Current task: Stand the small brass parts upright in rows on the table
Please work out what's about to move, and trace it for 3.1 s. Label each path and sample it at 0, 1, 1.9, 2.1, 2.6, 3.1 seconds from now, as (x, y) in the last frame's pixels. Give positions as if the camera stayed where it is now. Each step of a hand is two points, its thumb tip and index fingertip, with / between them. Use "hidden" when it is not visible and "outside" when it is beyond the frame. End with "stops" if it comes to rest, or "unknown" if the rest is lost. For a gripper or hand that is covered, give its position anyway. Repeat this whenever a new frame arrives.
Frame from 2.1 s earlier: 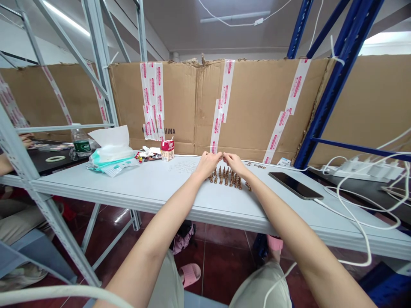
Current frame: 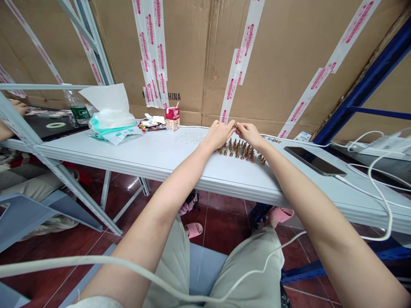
small brass part: (235, 126) (234, 127) (248, 128) (249, 128) (251, 129) (252, 130)
left hand: (237, 129)/(233, 127) (233, 125)/(232, 127) (184, 133)/(185, 132) (182, 137)/(184, 134) (180, 139)/(181, 137) (180, 139)/(181, 137)
right hand: (235, 121)/(239, 134) (234, 126)/(236, 130) (248, 123)/(250, 125) (249, 124)/(250, 127) (250, 128)/(251, 129) (251, 129)/(251, 130)

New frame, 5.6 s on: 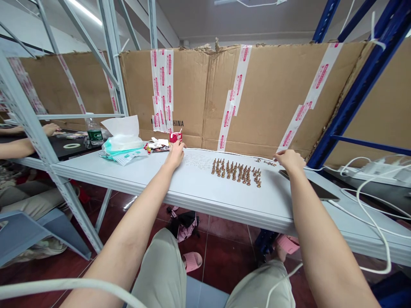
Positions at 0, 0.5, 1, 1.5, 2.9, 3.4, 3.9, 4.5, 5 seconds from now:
small brass part: (273, 163) (273, 163) (272, 166) (271, 168) (233, 152) (232, 153) (233, 150) stops
left hand: (182, 151)/(187, 149) (181, 152)/(188, 149) (181, 154)/(188, 150) (182, 154)/(189, 149) (238, 156)/(235, 155) (233, 153)/(232, 153) stops
right hand: (274, 157)/(275, 159) (275, 165)/(270, 164) (271, 168)/(270, 169) (271, 169)/(270, 169) (236, 153)/(237, 157) (233, 149)/(234, 158) (234, 146)/(234, 155) (234, 147)/(233, 157) (236, 146)/(240, 156)

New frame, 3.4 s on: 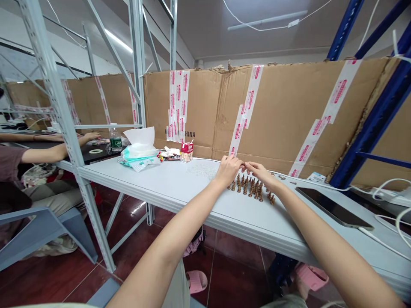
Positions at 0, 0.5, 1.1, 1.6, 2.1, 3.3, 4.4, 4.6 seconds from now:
small brass part: (243, 166) (244, 163) (245, 163) (246, 163) (244, 163) (248, 159) (262, 163) (271, 173)
left hand: (244, 166)/(243, 166) (247, 163)/(241, 164) (246, 166)/(242, 165) (246, 166)/(242, 164) (245, 165)/(240, 167) (237, 161)/(238, 160) (184, 168)/(182, 167) (184, 168)/(182, 167)
right hand: (244, 163)/(245, 171) (245, 159)/(246, 168) (246, 160)/(245, 170) (247, 159)/(251, 169) (246, 160)/(249, 169) (248, 163)/(247, 160) (262, 162)/(262, 163) (270, 171)/(273, 172)

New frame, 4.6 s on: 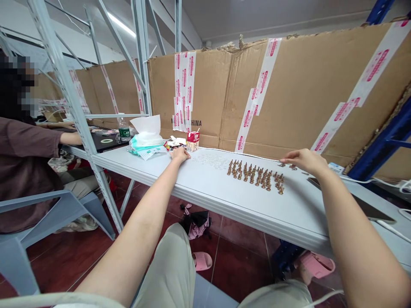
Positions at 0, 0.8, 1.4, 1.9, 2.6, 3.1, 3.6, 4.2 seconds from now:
small brass part: (282, 162) (288, 183) (282, 177) (283, 177) hidden hidden hidden hidden
left hand: (190, 157)/(188, 156) (183, 151)/(189, 148) (185, 151)/(190, 149) (186, 152)/(191, 150) (187, 152)/(193, 151) (197, 146)/(205, 138) (256, 154)/(262, 154) (257, 157)/(254, 155)
right hand: (280, 160)/(283, 162) (291, 180)/(291, 180) (285, 182)/(283, 178) (288, 182)/(284, 178) (304, 175)/(301, 173) (298, 169)/(293, 168) (260, 158)/(258, 153) (260, 155)/(255, 152)

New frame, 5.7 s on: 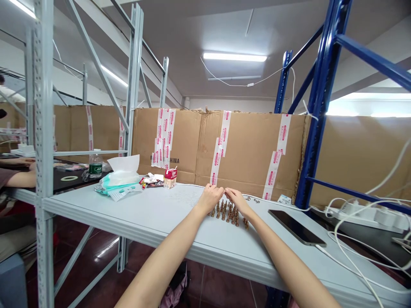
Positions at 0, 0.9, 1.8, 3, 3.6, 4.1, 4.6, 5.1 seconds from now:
left hand: (224, 192)/(221, 194) (225, 193)/(222, 193) (225, 193)/(222, 196) (225, 193)/(224, 195) (224, 195)/(224, 197) (191, 184)/(192, 184) (163, 192)/(163, 191) (164, 196)/(163, 195)
right hand: (226, 188)/(229, 197) (226, 189)/(229, 197) (228, 188)/(230, 197) (230, 188)/(232, 197) (228, 190)/(225, 192) (232, 190)/(227, 185) (231, 189)/(230, 190) (237, 185)/(239, 187)

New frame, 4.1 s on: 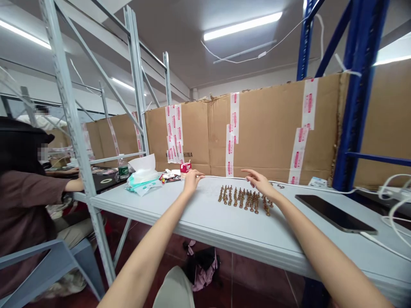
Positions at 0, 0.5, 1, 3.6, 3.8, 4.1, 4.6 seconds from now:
small brass part: hidden hidden hidden (260, 216) (260, 216) (260, 216) (271, 208)
left hand: (205, 175)/(205, 176) (181, 186)/(181, 185) (182, 190)/(181, 189) unknown
right hand: (248, 177)/(242, 173) (247, 176)/(246, 178) (252, 171)/(255, 174) (285, 218)/(283, 216) (279, 212)/(276, 209) (275, 208)/(275, 210) (280, 204)/(280, 199)

